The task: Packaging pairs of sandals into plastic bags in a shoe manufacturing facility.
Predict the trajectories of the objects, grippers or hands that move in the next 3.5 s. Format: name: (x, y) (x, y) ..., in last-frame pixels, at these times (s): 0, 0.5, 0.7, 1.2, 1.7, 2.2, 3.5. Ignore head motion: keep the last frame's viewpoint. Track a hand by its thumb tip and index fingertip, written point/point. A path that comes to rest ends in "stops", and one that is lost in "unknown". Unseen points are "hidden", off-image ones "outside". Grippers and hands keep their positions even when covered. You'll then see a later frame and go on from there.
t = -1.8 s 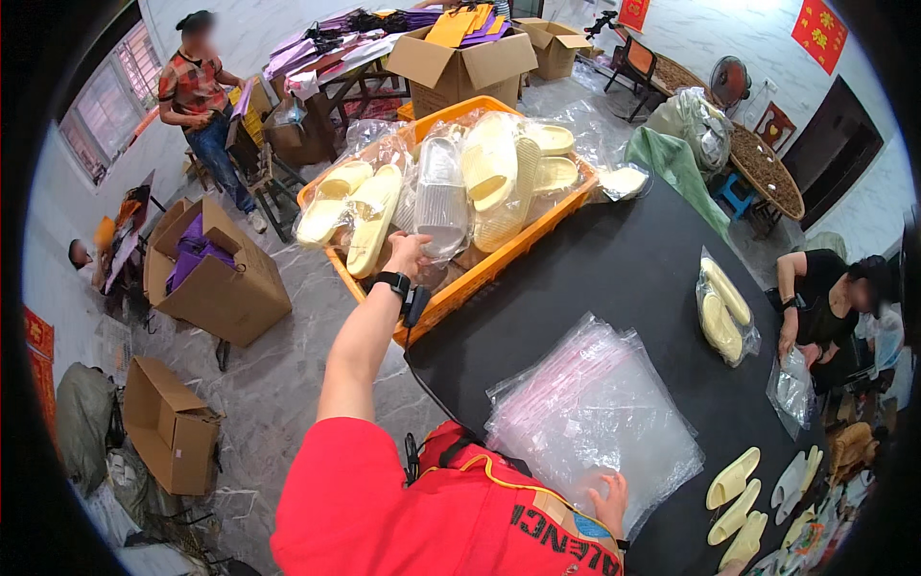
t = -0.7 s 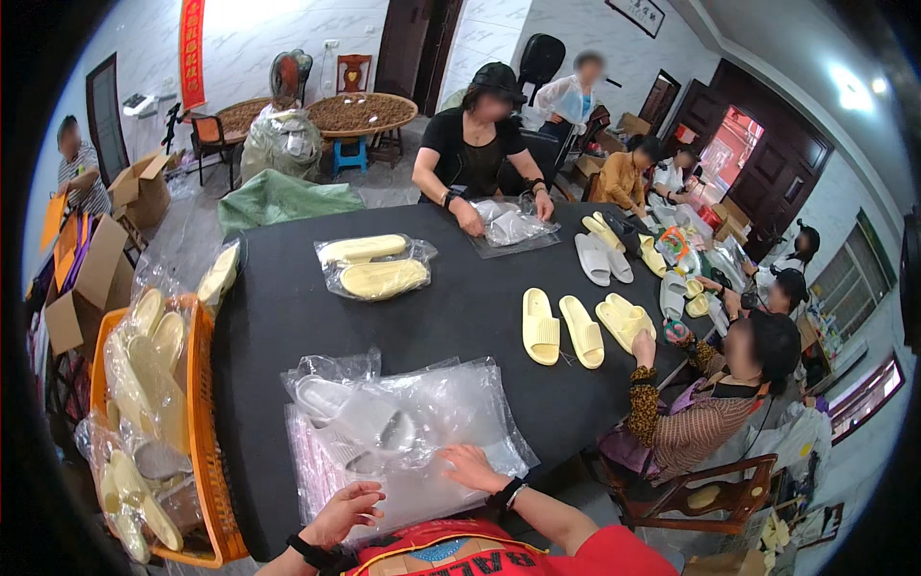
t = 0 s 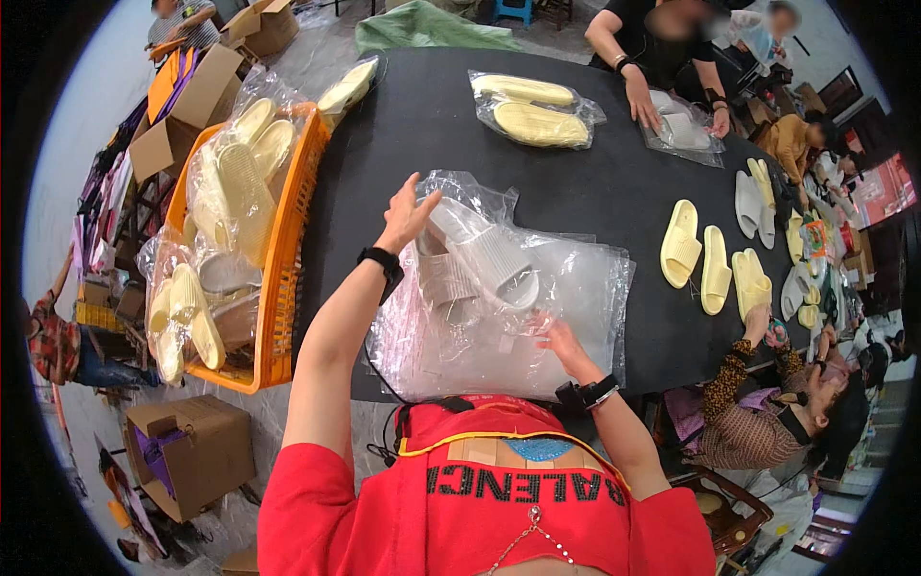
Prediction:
pair of gray sandals: (472, 259) (474, 277) (475, 272) (481, 289) (493, 296) (494, 305) (513, 318)
clear plastic bag: (472, 259) (472, 266) (474, 258) (481, 274) (497, 290) (501, 306) (516, 315)
left hand: (438, 196)/(415, 174) (423, 217)/(418, 216) (408, 217)/(404, 224) (421, 273)/(420, 261) (418, 305)/(425, 293) (428, 270)/(449, 264) (509, 338)/(519, 316)
right hand: (543, 317)/(530, 316) (529, 306)/(525, 292) (553, 307)/(550, 288) (555, 307)/(556, 294) (576, 294)/(578, 284) (579, 325)/(585, 318) (573, 349)/(571, 339)

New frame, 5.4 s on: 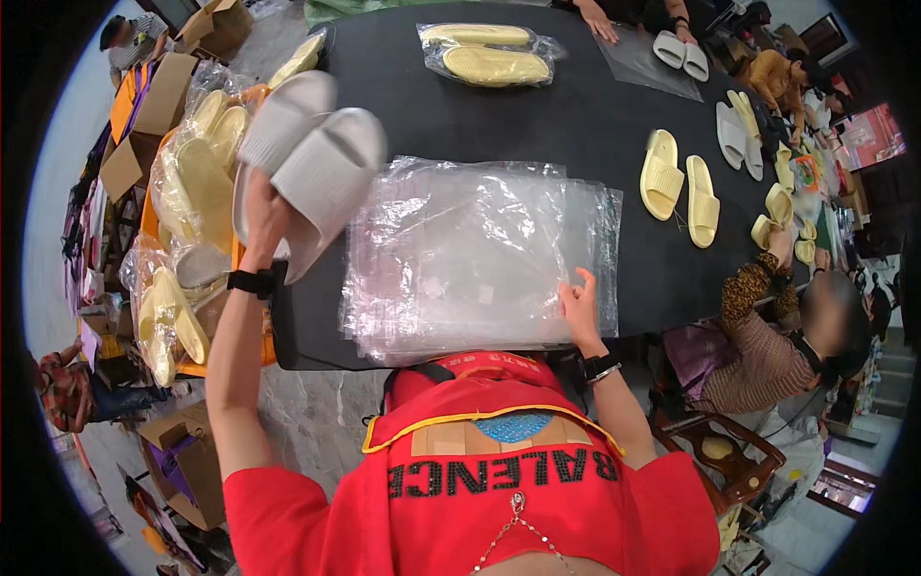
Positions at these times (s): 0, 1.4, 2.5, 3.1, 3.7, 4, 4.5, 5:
pair of gray sandals: (307, 170) (410, 184) (572, 226) (717, 152) stops
clear plastic bag: (468, 256) (493, 256) (493, 256) (493, 256) (465, 258) (466, 254) (466, 253) (458, 247)
stack of clear plastic bags: (478, 262) (478, 262) (478, 262) (484, 259) (454, 265) (458, 260) (456, 257) (452, 251)
left hand: (291, 179)/(290, 162) (408, 196)/(411, 183) (486, 244)/(495, 204) (439, 262)/(445, 221) (368, 237)/(325, 223) (378, 227)/(336, 219) (420, 194)/(413, 145) (443, 212)/(425, 201)
right hand: (562, 284)/(565, 283) (506, 328)/(513, 282) (590, 254)/(595, 235) (607, 253)/(622, 236) (548, 250)/(581, 232) (533, 257)/(564, 239) (529, 262)/(574, 237) (515, 256)/(553, 228)

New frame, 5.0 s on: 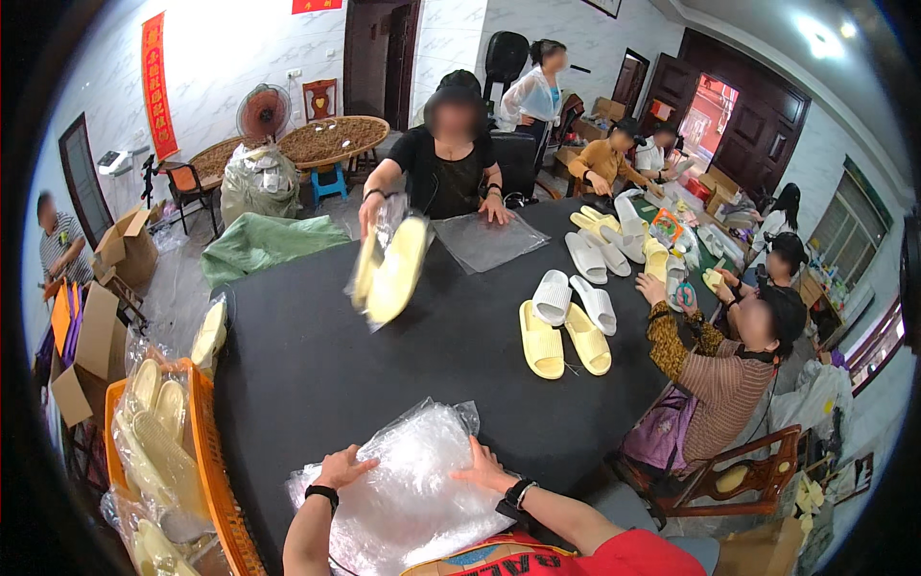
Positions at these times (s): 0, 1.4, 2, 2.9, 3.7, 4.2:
pair of yellow sandals: (161, 461) (158, 458) (128, 475) (433, 463) (401, 503) (405, 501)
clear plastic bag: (161, 458) (154, 457) (124, 467) (440, 459) (400, 501) (401, 503)
left hand: (378, 463)/(360, 456) (202, 486)/(167, 491) (176, 535)/(168, 525) (381, 473)/(375, 452) (333, 527)/(355, 527) (359, 516)/(339, 488)
right hand: (453, 475)/(474, 438) (485, 545)/(464, 502) (478, 550)/(456, 510) (531, 439)/(490, 457) (487, 422)/(490, 408) (472, 533)/(471, 484)

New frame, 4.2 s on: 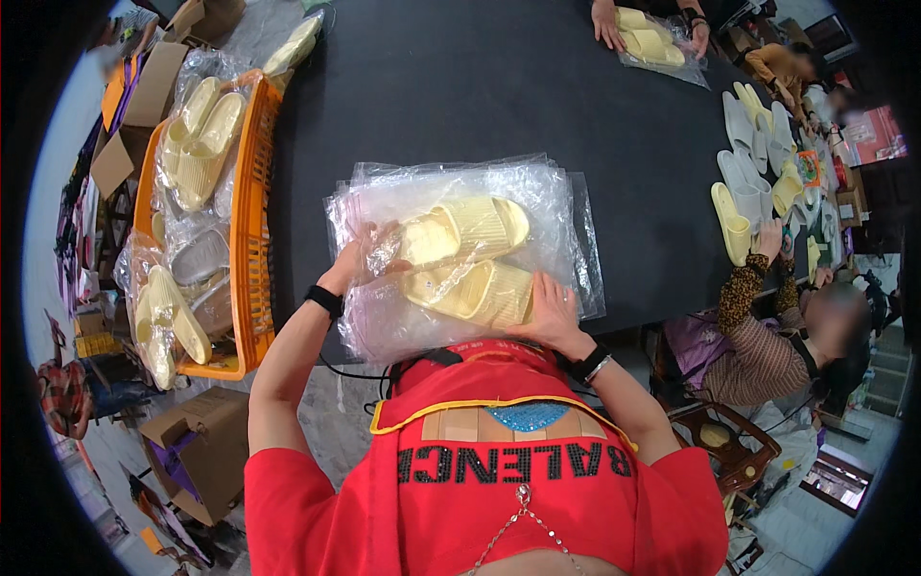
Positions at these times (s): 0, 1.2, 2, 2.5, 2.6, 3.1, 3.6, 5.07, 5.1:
pair of yellow sandals: (463, 259) (417, 241) (347, 269) (247, 161) (326, 134) (440, 192) (463, 275) (485, 247) (490, 245)
left hand: (402, 261)/(393, 222) (411, 257)/(419, 237) (340, 275)/(343, 265) (232, 174)/(222, 154) (298, 173)/(291, 145) (440, 189)/(439, 180) (464, 282)/(466, 269) (470, 267)/(484, 249) (477, 267)/(493, 250)
right hand: (512, 327)/(538, 270) (557, 293)/(557, 293) (568, 287)/(566, 291) (568, 295)/(573, 275) (559, 300)/(558, 282) (536, 318)/(537, 314) (491, 312)/(484, 275) (496, 315)/(493, 286) (506, 299)/(505, 272)

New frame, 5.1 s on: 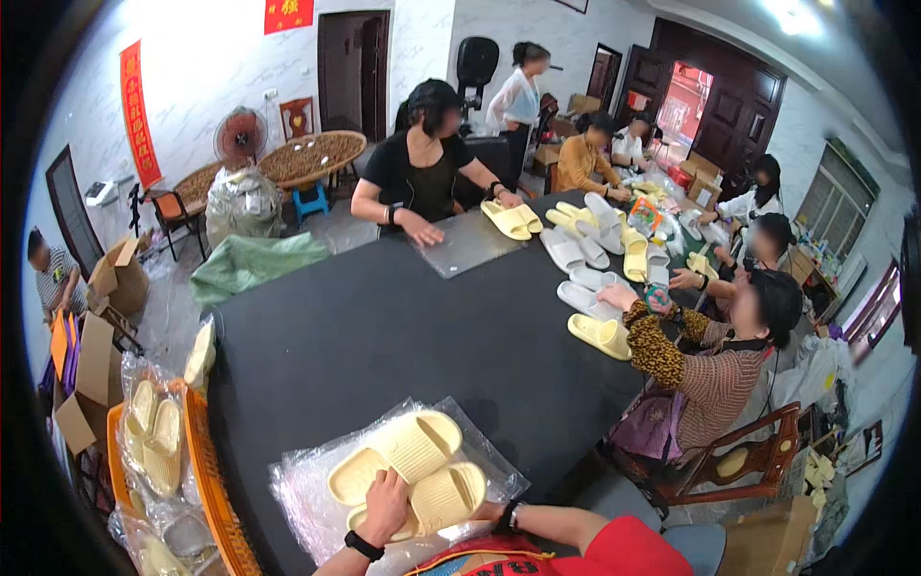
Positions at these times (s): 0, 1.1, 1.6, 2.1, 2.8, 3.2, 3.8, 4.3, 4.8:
pair of yellow sandals: (409, 475) (469, 385) (532, 299) stops
pair of yellow sandals: (161, 557) (161, 557) (161, 557) (161, 557) outside outside (171, 552) (169, 540) (128, 528)
clear plastic bag: (155, 549) (155, 549) (155, 549) (155, 549) outside (167, 571) (166, 543) (165, 532) (120, 512)
left hand: (402, 496)/(406, 479) (371, 514)/(353, 492) (341, 516)/(309, 499) (355, 514)/(311, 501) unknown
right hand: (442, 508)/(434, 489) (515, 396)/(520, 373) (478, 451)/(492, 423) (469, 451)/(479, 432) (463, 521)/(443, 490) (452, 528)/(432, 503) (452, 528)/(431, 500) (454, 523)/(434, 496) (453, 530)/(429, 508)

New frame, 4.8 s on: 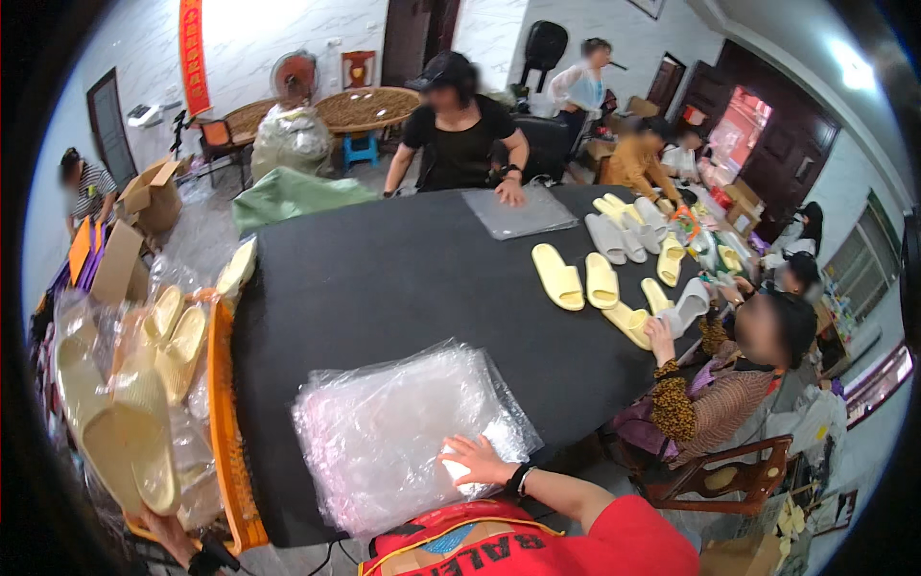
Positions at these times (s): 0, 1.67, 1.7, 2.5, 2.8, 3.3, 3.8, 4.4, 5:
pair of yellow sandals: (118, 425) (406, 421) (406, 419) (427, 417) (391, 410) (398, 417) (376, 421) (297, 322) (354, 382)
clear plastic bag: (115, 406) (418, 427) (419, 424) (426, 421) (410, 418) stops
left hand: (139, 496)/(140, 482) (368, 455)/(375, 436) (379, 464)/(385, 442) (425, 427)/(427, 419) (388, 417)/(391, 407) (397, 432)/(401, 415) (373, 431)/(380, 420) (287, 337)/(276, 310) (346, 393)/(346, 381)
right hand: (459, 482)/(442, 455) (527, 421)/(527, 414) (527, 423)/(527, 415) (514, 429)/(509, 424) (519, 434)/(519, 425) (471, 444)/(475, 409) (473, 471)/(474, 429) (454, 469)/(444, 433) (459, 477)/(447, 447)

